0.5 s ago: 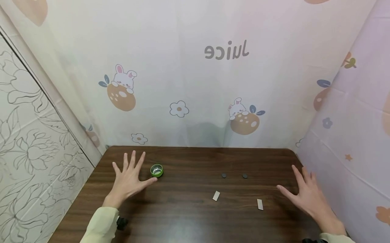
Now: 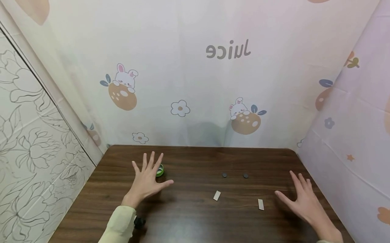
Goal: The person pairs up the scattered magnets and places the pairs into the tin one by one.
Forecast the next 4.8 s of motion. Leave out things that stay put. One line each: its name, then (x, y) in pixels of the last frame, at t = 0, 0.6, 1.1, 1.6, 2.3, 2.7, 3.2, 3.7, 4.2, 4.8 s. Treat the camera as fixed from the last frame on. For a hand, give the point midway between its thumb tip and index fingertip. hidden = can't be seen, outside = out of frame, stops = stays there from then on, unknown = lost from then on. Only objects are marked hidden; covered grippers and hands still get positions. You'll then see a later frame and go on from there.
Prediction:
left hand: (172, 168) (189, 171) (198, 174) (210, 180) (218, 184) (223, 186) (226, 193) (226, 197) stops
right hand: (293, 182) (291, 186) (288, 190) (280, 197) (268, 202) (264, 203) (260, 204) (263, 207) stops

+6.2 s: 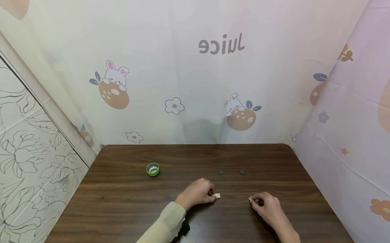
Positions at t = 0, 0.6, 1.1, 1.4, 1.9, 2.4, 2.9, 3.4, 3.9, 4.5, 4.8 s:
silver rectangular magnet: (250, 198) (250, 199) (250, 198) (250, 198) (250, 198) (251, 197) (251, 196) (243, 195) (235, 195) (231, 195) (228, 196)
right hand: (258, 203) (258, 203) (258, 202) (258, 202) (258, 201) (260, 201) (259, 201) (251, 199) (243, 199) (239, 199) (236, 199)

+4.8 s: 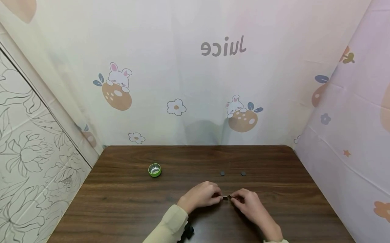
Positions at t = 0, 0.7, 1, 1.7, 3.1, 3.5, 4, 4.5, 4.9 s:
left hand: (228, 199) (227, 200) (228, 199) (230, 201) (216, 189) (206, 182) (190, 174) (174, 164) (163, 160)

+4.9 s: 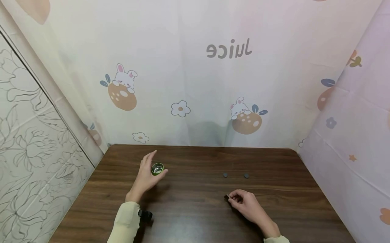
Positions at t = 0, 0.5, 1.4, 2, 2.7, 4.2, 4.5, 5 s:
small round green tin: (158, 169) (158, 169) (160, 171) (170, 176) (185, 185) (199, 198) stops
silver rectangular magnet: (227, 198) (227, 197) (227, 197) (225, 197) (224, 197) (203, 192) (202, 193) (201, 195)
left hand: (167, 161) (162, 164) (167, 170) (178, 177) (194, 187) (209, 200) stops
right hand: (235, 201) (235, 201) (235, 201) (234, 200) (232, 200) (211, 196) stops

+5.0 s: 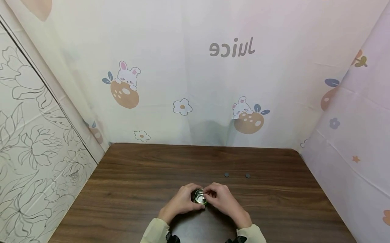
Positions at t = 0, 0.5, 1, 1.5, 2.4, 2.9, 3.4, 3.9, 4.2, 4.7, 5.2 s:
left hand: (210, 200) (211, 200) (210, 198) (208, 189) (219, 169) (232, 167) (237, 171) (238, 171) (238, 171) (238, 171) (241, 171)
right hand: (209, 196) (209, 199) (212, 195) (227, 190) (244, 178) (252, 172) (254, 171) (255, 174) (254, 176) stops

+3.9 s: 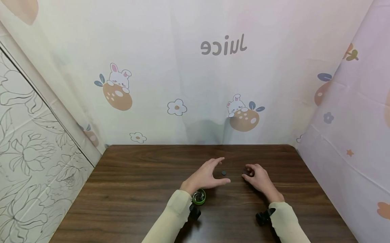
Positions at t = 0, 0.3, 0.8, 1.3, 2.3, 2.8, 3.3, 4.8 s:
dark round magnet: (249, 171) (248, 172) (247, 172) (247, 173) (247, 172) (246, 172) (245, 173) (234, 174)
right hand: (251, 172) (251, 173) (251, 175) (251, 175) (252, 175) (251, 175) (251, 176) (240, 176)

